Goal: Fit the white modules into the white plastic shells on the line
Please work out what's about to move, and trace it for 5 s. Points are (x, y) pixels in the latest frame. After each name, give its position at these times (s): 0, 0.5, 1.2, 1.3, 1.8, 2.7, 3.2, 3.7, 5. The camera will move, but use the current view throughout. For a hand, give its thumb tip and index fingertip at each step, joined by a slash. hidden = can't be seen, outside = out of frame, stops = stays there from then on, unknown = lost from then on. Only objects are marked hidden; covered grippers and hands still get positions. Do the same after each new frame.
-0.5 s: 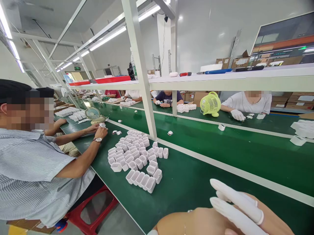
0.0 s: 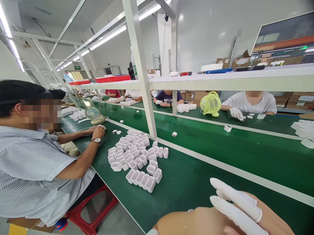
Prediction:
white plastic shell: (166, 153) (166, 153) (166, 153) (166, 153) (166, 153) (166, 152) (203, 191) outside outside
white module with circuit board: (175, 134) (175, 134) (175, 134) (175, 134) (195, 125) (247, 182) (276, 231) outside outside
left hand: (252, 214)/(243, 199) (214, 176)/(218, 180) (201, 169)/(204, 173) (202, 168)/(205, 173) (203, 167)/(206, 173) (169, 155)/(170, 147) (198, 196)/(204, 186) outside outside

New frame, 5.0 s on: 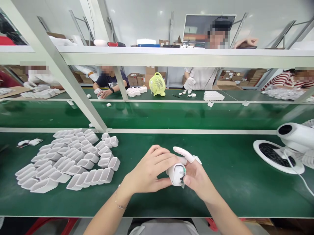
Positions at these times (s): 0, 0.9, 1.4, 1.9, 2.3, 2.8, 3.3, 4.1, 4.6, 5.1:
white plastic shell: (175, 174) (170, 175) (169, 182) (169, 182) (168, 184) (168, 183) (167, 176) (159, 130) (160, 122) (158, 123)
white module with circuit board: (179, 174) (171, 174) (167, 181) (168, 182) (167, 183) (169, 182) (169, 175) (159, 129) (160, 121) (159, 123)
left hand: (178, 177)/(182, 164) (173, 190)/(179, 171) (170, 196)/(178, 183) (168, 199)/(180, 185) (168, 197)/(179, 184) (167, 194)/(180, 184) (165, 183)/(179, 172) (163, 130)/(162, 128) (158, 122)/(156, 119) (140, 130)/(140, 130)
right hand: (184, 178)/(175, 149) (177, 187)/(173, 163) (174, 187)/(169, 180) (175, 186)/(174, 170) (177, 183)/(168, 178) (177, 186)/(171, 172) (179, 178)/(171, 169) (184, 141)/(180, 139) (179, 145)/(177, 142) (149, 128)/(153, 127)

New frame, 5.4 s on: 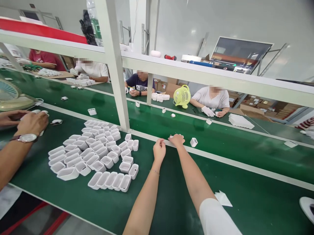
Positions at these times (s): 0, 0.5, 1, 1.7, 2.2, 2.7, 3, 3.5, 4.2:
white plastic shell: (135, 145) (134, 148) (164, 145) (204, 187) (199, 184) (203, 183) (204, 179) (198, 170) (204, 187)
white module with circuit board: (171, 138) (183, 150) (249, 188) (243, 212) (227, 193) (233, 191) (239, 186) (222, 174) (220, 189)
left hand: (165, 140)/(164, 141) (148, 141)/(145, 136) (168, 152)/(164, 145) (212, 195)/(232, 177) (212, 191)/(221, 173) (218, 194)/(223, 174) (217, 189)/(224, 170) (218, 190)/(219, 168) (224, 206)/(230, 189)
right hand: (171, 138)/(174, 137) (181, 144)/(183, 144) (208, 163)/(211, 166) outside/(271, 208) (225, 201)/(247, 191) (237, 222)/(239, 175) (229, 193)/(205, 156) (215, 190)/(218, 156) (213, 188)/(223, 177)

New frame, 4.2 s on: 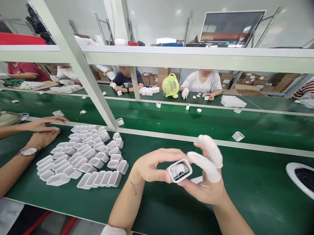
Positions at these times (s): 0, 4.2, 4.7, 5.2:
white plastic shell: (179, 171) (233, 131) stops
white module with circuit board: (180, 171) (234, 130) stops
right hand: (181, 171)/(183, 159) outside outside/(313, 156) (272, 157)/(254, 144)

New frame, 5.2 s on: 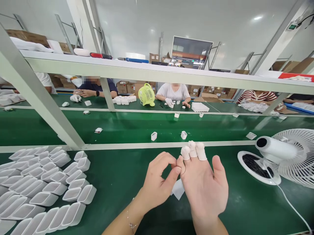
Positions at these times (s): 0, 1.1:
right hand: (214, 152)/(202, 143) (198, 149)/(188, 145)

